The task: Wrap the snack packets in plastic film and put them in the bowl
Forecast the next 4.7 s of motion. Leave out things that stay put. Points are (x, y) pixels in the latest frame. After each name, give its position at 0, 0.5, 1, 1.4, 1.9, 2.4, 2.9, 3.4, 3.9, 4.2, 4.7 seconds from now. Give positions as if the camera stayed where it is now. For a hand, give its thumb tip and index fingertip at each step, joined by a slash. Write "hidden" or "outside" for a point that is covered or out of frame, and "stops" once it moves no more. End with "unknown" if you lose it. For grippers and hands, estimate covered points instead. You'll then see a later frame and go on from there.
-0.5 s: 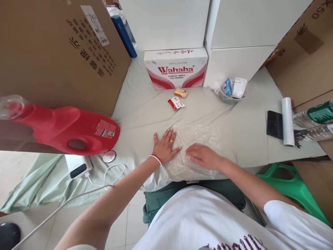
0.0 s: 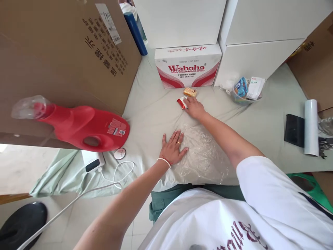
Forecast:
red and white snack packet: (183, 103) (208, 134) (199, 152) (204, 150) (206, 149) (197, 152) (198, 150) (198, 150) (193, 152) (193, 149) (197, 147)
clear plastic film sheet: (200, 153) (200, 153) (200, 153) (200, 153) (200, 153) (200, 153) (199, 151) (198, 143) (192, 150) (194, 149) (204, 147)
left hand: (187, 148)/(183, 134) (187, 148)/(183, 133) (185, 148)/(182, 134) (182, 151)/(187, 141) (185, 164)/(182, 143) (176, 160)/(179, 147) (177, 170)/(181, 168) (176, 143)/(172, 139) (177, 143)/(173, 142) (170, 146)/(173, 145) (195, 147)/(196, 144)
right hand: (186, 108)/(183, 101) (210, 138)/(204, 133) (202, 160)/(196, 150) (217, 182)/(213, 178) (208, 153)/(203, 145) (201, 162)/(194, 150) (220, 167)/(214, 167) (204, 131)/(201, 125) (196, 148)/(189, 147) (200, 158)/(189, 158) (201, 160)/(193, 160)

